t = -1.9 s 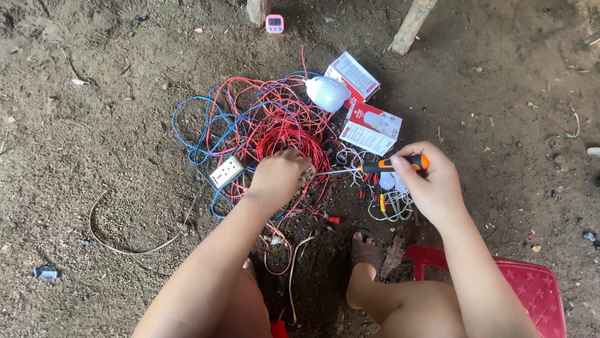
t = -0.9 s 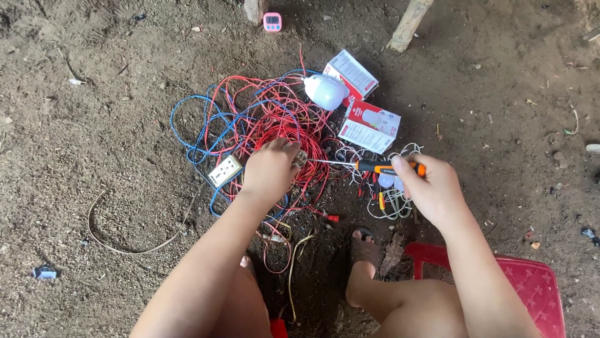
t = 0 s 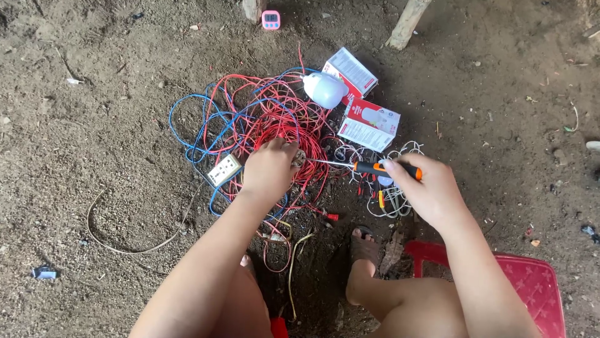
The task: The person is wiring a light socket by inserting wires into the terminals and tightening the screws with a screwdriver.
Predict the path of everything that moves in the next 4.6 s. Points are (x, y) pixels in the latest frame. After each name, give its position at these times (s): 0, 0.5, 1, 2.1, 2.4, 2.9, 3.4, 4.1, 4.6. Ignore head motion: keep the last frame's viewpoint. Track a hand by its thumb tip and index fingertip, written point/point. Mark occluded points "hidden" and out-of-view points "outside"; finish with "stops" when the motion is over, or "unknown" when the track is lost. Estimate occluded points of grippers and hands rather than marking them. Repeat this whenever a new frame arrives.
orange and black screwdriver: (367, 167) (363, 171) (357, 181) (365, 166) stops
right hand: (387, 163)/(391, 171) (387, 172)/(381, 166) (370, 214)/(368, 181) (382, 168)/(390, 163) (386, 166)/(387, 165) (385, 185)/(387, 168) (387, 165)/(384, 161) (382, 179)/(389, 167) (379, 170)/(391, 161)

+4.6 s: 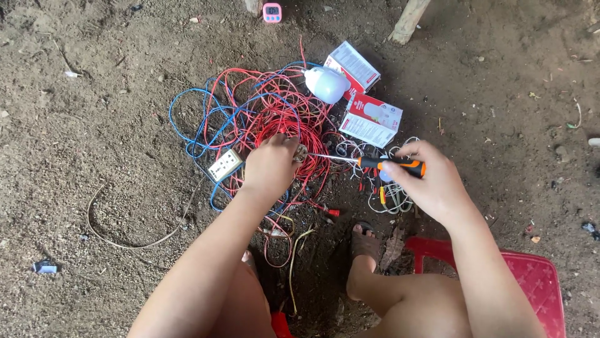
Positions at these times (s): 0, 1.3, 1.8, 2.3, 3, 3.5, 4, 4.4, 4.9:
right hand: (386, 167)/(398, 157) (394, 189)/(399, 166) (397, 169)/(404, 173) (394, 185)/(404, 151) (394, 171)/(403, 176) (394, 162)/(402, 150) (391, 172)/(397, 162) (399, 155)/(402, 172) (394, 170)/(401, 157)

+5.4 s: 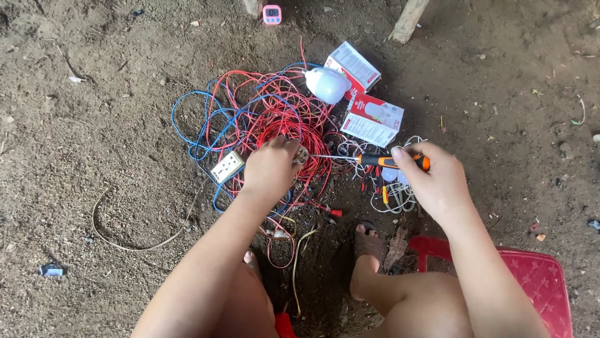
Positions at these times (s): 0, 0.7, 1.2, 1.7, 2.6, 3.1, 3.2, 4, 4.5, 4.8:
right hand: (395, 153)/(403, 158) (391, 160)/(401, 171) (393, 174)/(394, 155) (394, 160)/(397, 176) (388, 167)/(392, 174) (390, 182)/(395, 160) (388, 179)/(394, 161) (382, 184)/(393, 157) (388, 179)/(396, 170) (394, 161)/(400, 182)

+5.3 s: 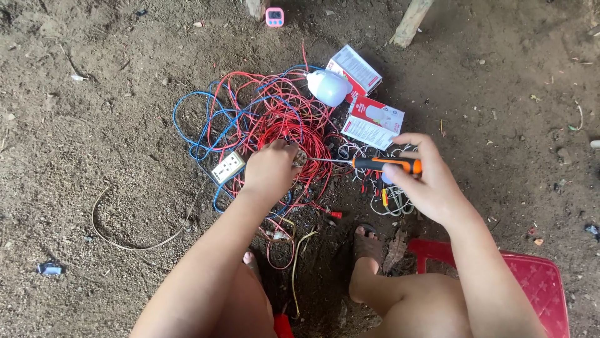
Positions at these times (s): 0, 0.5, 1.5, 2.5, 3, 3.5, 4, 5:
orange and black screwdriver: (365, 162) (364, 161) (368, 162) (370, 160) (417, 185) (381, 198) (372, 179) (349, 153)
white light socket with wire: (298, 158) (298, 159) (299, 159) (302, 160) (301, 138) (309, 143) (304, 145) (286, 142)
left hand: (294, 173)/(293, 150) (294, 173)/(293, 150) (296, 173)/(295, 151) (298, 174)/(299, 151) (301, 152)/(298, 118) (309, 161)/(310, 125) (305, 159)/(304, 127) (286, 156)/(282, 132)
right hand: (385, 168)/(395, 138) (388, 163)/(396, 165) (392, 160)/(394, 170) (392, 159)/(405, 181) (467, 218)/(463, 178) (393, 237)/(412, 199) (393, 200)/(414, 174) (372, 168)/(378, 146)

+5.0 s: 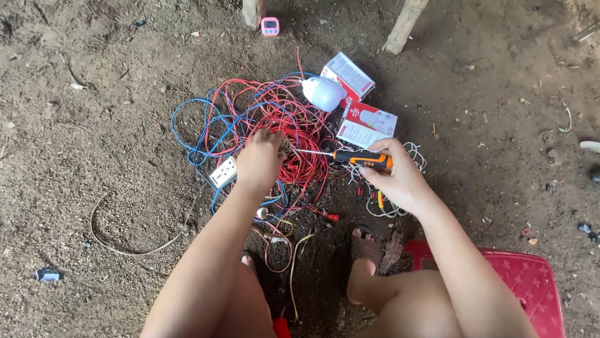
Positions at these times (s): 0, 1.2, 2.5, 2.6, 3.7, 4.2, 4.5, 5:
orange and black screwdriver: (344, 156) (345, 152) (336, 174) (334, 178) (333, 179) (333, 182) (331, 182) (327, 187)
left hand: (283, 159)/(280, 136) (284, 166)/(284, 147) (277, 150)/(282, 131) (276, 147)/(282, 129) (281, 140)/(288, 129) stops
right hand: (367, 170)/(372, 148) (374, 172)/(379, 138) (354, 175)/(352, 187) (348, 180)/(343, 196) (337, 190)/(343, 199) (337, 193)/(346, 206) (334, 190)/(334, 207) (325, 205)/(336, 198)

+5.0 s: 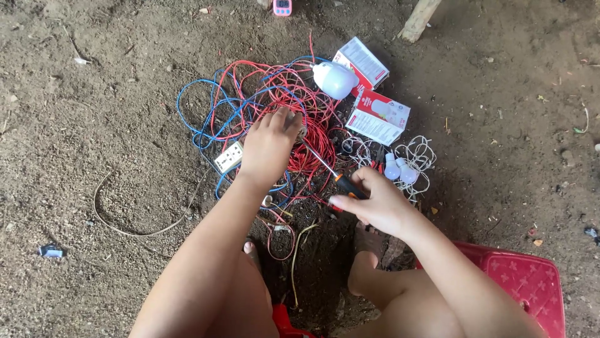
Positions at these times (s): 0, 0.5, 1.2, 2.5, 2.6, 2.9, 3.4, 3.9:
orange and black screwdriver: (340, 180) (342, 178) (340, 178) (344, 176) (345, 174) (349, 170) (358, 166) (370, 191)
white light socket with wire: (299, 131) (299, 132) (299, 131) (292, 132) (289, 130) (290, 125) (293, 123) (247, 158)
left hand: (291, 128)/(301, 115) (291, 127)/(299, 116) (289, 129)/(298, 116) (292, 146)/(292, 119) (292, 142)/(288, 116) (301, 136)/(288, 115) (282, 114)/(300, 118) (223, 137)/(257, 160)
right hand: (338, 200)/(349, 192) (347, 188)/(347, 190) (341, 193)/(349, 187) (349, 184)/(349, 194) (347, 183)/(350, 199) (356, 178)/(354, 189) (356, 176)/(356, 167) (370, 201)/(368, 184)

